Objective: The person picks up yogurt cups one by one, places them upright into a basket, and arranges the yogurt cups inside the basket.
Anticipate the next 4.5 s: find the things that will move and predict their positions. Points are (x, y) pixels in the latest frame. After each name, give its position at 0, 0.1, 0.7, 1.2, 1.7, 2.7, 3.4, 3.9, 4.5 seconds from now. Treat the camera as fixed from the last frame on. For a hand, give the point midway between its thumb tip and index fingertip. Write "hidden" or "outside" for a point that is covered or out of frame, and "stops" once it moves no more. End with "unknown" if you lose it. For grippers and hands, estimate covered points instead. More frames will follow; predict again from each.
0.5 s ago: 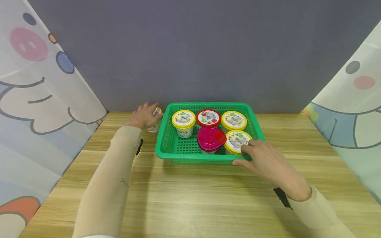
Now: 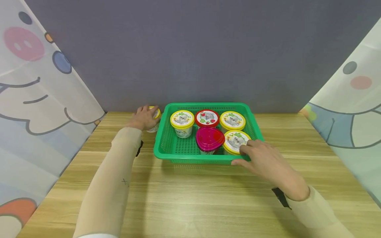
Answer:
yogurt cup with yellow lid: (152, 120) (152, 120) (151, 125) (149, 126) (148, 126) (150, 116) (155, 110) (163, 113) (173, 118)
left hand: (156, 111) (156, 111) (155, 114) (156, 115) (156, 115) (155, 105) (162, 101) (171, 106) (183, 112)

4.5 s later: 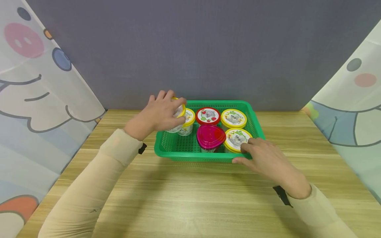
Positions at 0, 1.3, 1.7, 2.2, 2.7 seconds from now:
yogurt cup with yellow lid: (174, 116) (182, 133) (182, 137) (182, 140) (182, 140)
left hand: (183, 110) (192, 129) (193, 134) (194, 139) (194, 141)

